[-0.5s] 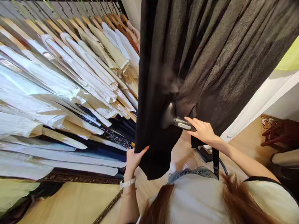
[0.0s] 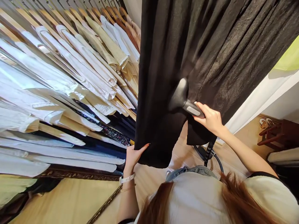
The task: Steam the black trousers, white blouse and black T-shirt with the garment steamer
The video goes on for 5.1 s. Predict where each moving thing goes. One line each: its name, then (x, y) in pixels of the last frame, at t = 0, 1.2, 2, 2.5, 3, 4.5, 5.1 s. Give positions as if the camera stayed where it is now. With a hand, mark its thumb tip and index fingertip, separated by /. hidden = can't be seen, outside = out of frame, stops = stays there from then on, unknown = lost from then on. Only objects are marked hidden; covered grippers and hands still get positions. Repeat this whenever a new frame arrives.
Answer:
black trousers: (196, 68) (194, 66) (194, 63) (207, 66) hidden (191, 90) (196, 97)
garment steamer head: (183, 101) (192, 93) (184, 118) (241, 105) outside (223, 146) (192, 155)
left hand: (149, 145)/(139, 153) (148, 141)/(139, 149) (151, 140)/(145, 145) (155, 134)/(152, 137) unknown
right hand: (195, 114)/(196, 103) (200, 109)/(202, 96) (191, 123)/(190, 115) (227, 128)/(248, 128) (263, 163)/(298, 181) (238, 175)/(238, 162) (219, 175)/(215, 156)

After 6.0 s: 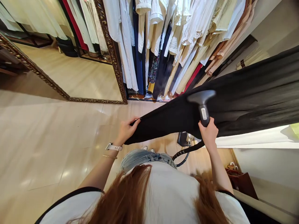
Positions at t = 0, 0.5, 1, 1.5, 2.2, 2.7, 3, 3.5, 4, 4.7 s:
black trousers: (229, 103) (227, 101) (228, 102) (225, 103) (225, 101) (228, 98) (230, 102) (228, 104) (231, 99) (240, 89)
garment steamer head: (202, 103) (198, 106) (195, 107) (191, 112) (180, 113) (208, 100) (212, 101) (186, 111) (204, 110) (225, 94)
left hand: (140, 120)/(140, 120) (144, 125)/(145, 125) (147, 125)/(147, 126) (148, 124)/(148, 125) (148, 125)/(147, 126) (143, 125)/(140, 128) (144, 125)/(141, 128) (142, 124)/(138, 126) (146, 127)/(143, 129) (145, 131)/(143, 131)
right hand: (200, 122)/(206, 119) (205, 123)/(210, 120) (201, 124)/(205, 120) (197, 128)/(201, 125) (184, 129)/(188, 126) (205, 118)/(212, 116) (207, 118)/(214, 117) (189, 128)/(194, 125) (197, 121)/(198, 122) (210, 105)/(211, 110)

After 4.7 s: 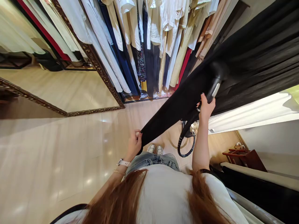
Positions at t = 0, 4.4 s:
black trousers: (234, 68) (203, 122)
garment steamer head: (217, 78) (181, 182)
left hand: (142, 132)/(141, 133) (143, 157)/(146, 155)
right hand: (203, 93)/(205, 97) (153, 188)/(159, 189)

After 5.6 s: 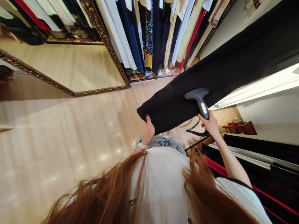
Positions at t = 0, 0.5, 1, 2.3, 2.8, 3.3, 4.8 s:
black trousers: (224, 68) (225, 73) (226, 73) (285, 49) (285, 49) (283, 39) (247, 63)
garment steamer head: (199, 100) (200, 104) (189, 114) (236, 127) (231, 122) (231, 96) (213, 78)
left hand: (146, 114)/(145, 110) (146, 113)/(146, 109) (148, 112)/(148, 107) (173, 114)/(171, 115) (247, 63)/(252, 46) (234, 48)/(231, 50) (187, 67)/(187, 64)
right hand: (199, 115)/(203, 114) (204, 120)/(208, 117) (195, 129)/(200, 127) (221, 130)/(220, 134) (223, 120)/(220, 123) (222, 94)/(219, 98) (204, 78)/(202, 83)

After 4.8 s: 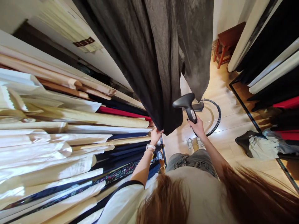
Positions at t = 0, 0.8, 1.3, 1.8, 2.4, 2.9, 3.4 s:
black trousers: (161, 50) (157, 58) (158, 61) (161, 62) (165, 64) (158, 65) (158, 63)
garment steamer head: (186, 105) (165, 100) (159, 117) (155, 126) (161, 120) (166, 127) (164, 122)
left hand: (163, 130)/(160, 129) (171, 142)/(167, 145) (165, 144)/(164, 143) unknown
right hand: (188, 120)/(191, 119) (169, 116)/(173, 115) (165, 127)/(169, 125) (163, 133)/(167, 130) (166, 130)/(171, 128) (171, 134)/(175, 134) (164, 131)/(168, 129)

